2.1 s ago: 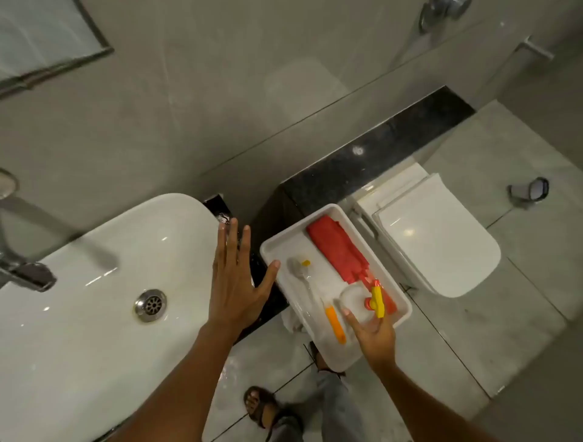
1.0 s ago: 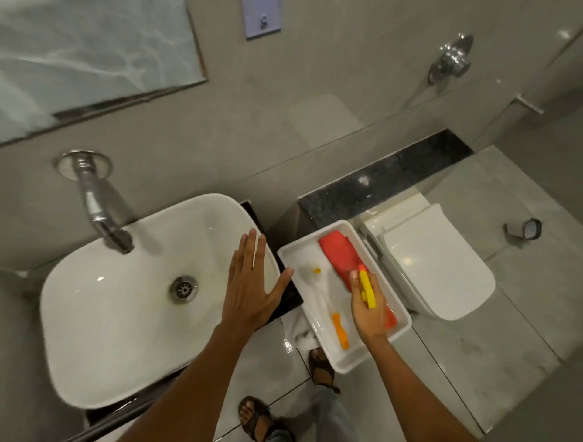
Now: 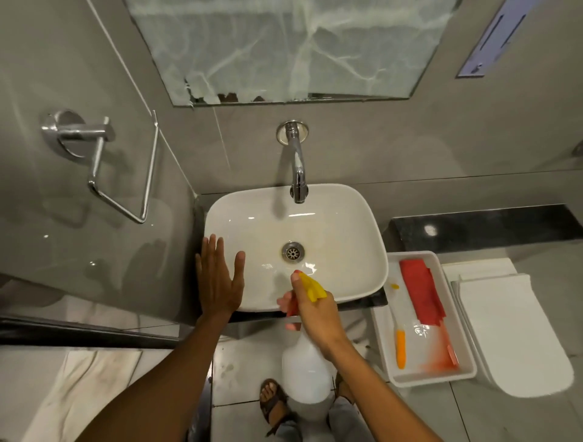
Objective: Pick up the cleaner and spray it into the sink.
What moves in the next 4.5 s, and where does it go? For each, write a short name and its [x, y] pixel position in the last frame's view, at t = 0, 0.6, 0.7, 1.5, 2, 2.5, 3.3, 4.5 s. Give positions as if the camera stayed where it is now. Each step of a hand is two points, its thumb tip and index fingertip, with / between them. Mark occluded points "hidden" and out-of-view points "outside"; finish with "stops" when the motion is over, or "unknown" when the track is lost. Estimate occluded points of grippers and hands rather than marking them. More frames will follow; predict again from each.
spray bottle with yellow and red trigger: [306, 346] [360, 337] [361, 344] [287, 332] [348, 313] [330, 388] [324, 295] [402, 349]
left hand: [239, 253]/[220, 238] [239, 254]/[223, 240] [239, 254]/[223, 240] [236, 253]/[221, 241] [237, 253]/[222, 240] [237, 255]/[222, 244] [234, 252]/[221, 242] [331, 264]/[313, 244]
right hand: [296, 274]/[285, 298] [362, 267]/[351, 292] [363, 276]/[350, 298] [273, 262]/[268, 289] [346, 249]/[339, 268] [312, 309]/[307, 327] [314, 231]/[309, 252] [403, 307]/[399, 301]

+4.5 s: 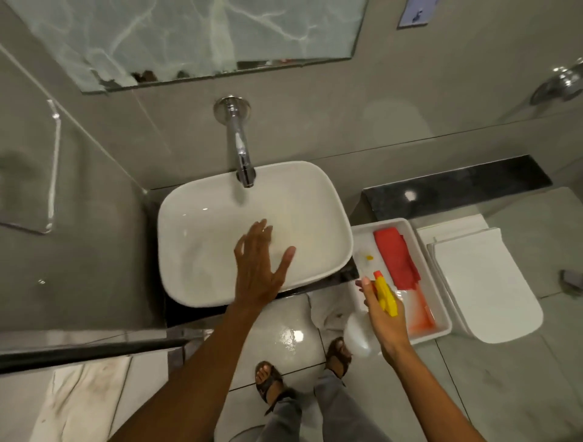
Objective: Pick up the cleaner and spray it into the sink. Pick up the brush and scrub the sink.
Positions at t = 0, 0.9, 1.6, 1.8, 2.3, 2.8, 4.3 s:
spray bottle with yellow and red trigger: [370, 321] [410, 300] [414, 305] stops
scrub brush with orange handle: [367, 267] [367, 267] [380, 278] [376, 280] [401, 270] [253, 279] [241, 283]
left hand: [289, 247]/[270, 228] [378, 247]/[353, 211] [375, 249]/[353, 213] [376, 250]/[353, 214] [377, 242]/[358, 210] [190, 236]/[174, 223] [181, 242]/[168, 232]
right hand: [366, 281]/[364, 275] [409, 276]/[414, 277] [377, 292]/[386, 295] [381, 291]/[387, 292] [398, 283]/[395, 290] [257, 282]/[263, 274] [255, 295]/[258, 293]

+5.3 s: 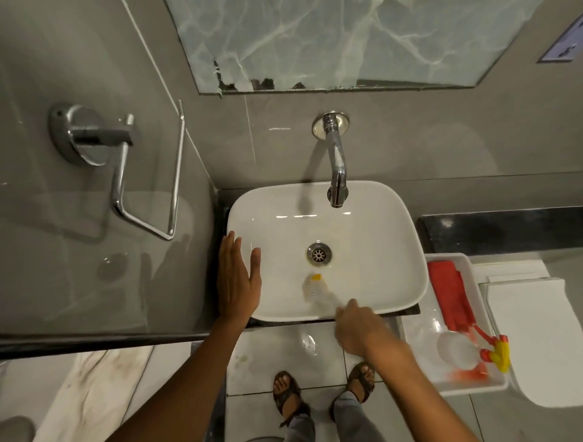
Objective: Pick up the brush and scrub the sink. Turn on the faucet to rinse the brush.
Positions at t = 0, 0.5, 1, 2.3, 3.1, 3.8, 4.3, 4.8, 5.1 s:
scrub brush with orange handle: [336, 306] [297, 237] [347, 313] [287, 310] [348, 318] [349, 279] [366, 286] [363, 285] [355, 290]
chrome faucet tip handle: [338, 195] [338, 195] [338, 195] [338, 195] [338, 195] [338, 195] [341, 179] [341, 190] [339, 189]
left hand: [256, 250]/[238, 236] [256, 251]/[231, 235] [258, 251]/[233, 234] [258, 250]/[242, 239] [258, 252]/[242, 241] [371, 191]/[329, 214] [354, 194]/[331, 195] [346, 205]/[332, 210] [345, 202]/[330, 205]
right hand: [344, 319]/[347, 316] [299, 243]/[307, 245] [359, 321]/[354, 336] [297, 315]/[294, 320] [357, 325]/[353, 340] [345, 287]/[350, 295] [364, 295]/[368, 302] [359, 295]/[363, 303] [352, 297]/[356, 307]

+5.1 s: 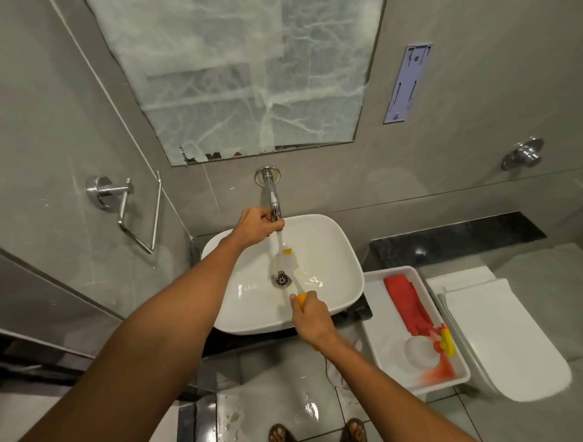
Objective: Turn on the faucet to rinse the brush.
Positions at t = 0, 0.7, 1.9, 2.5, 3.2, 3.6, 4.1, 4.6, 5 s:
scrub brush with orange handle: [298, 289] [300, 289] [301, 285] [293, 285] [293, 296] [295, 292] [297, 286] [298, 284] [319, 285]
left hand: [282, 225]/[273, 230] [281, 225]/[271, 231] [282, 223]/[273, 229] [281, 224]/[270, 231] [283, 224]/[272, 229] [282, 225]/[281, 223] [289, 223]/[270, 229] [290, 216]/[271, 222] [285, 226]/[276, 258]
right hand: [294, 293]/[302, 304] [304, 290]/[304, 302] [303, 289]/[306, 301] [296, 291]/[300, 302] [296, 299]/[299, 313] [295, 296]/[299, 311] [294, 291]/[296, 303] [295, 289]/[297, 300] [322, 293]/[319, 306]

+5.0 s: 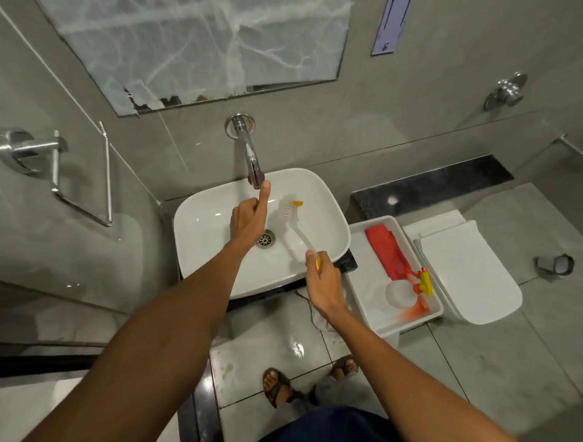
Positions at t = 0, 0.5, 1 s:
scrub brush with orange handle: [307, 243] [388, 257] [366, 259]
left hand: [266, 183]/[259, 218] [362, 211]/[336, 200] [368, 222]/[340, 197]
right hand: [311, 251]/[307, 265] [390, 263]/[385, 271] [371, 265]/[370, 274]

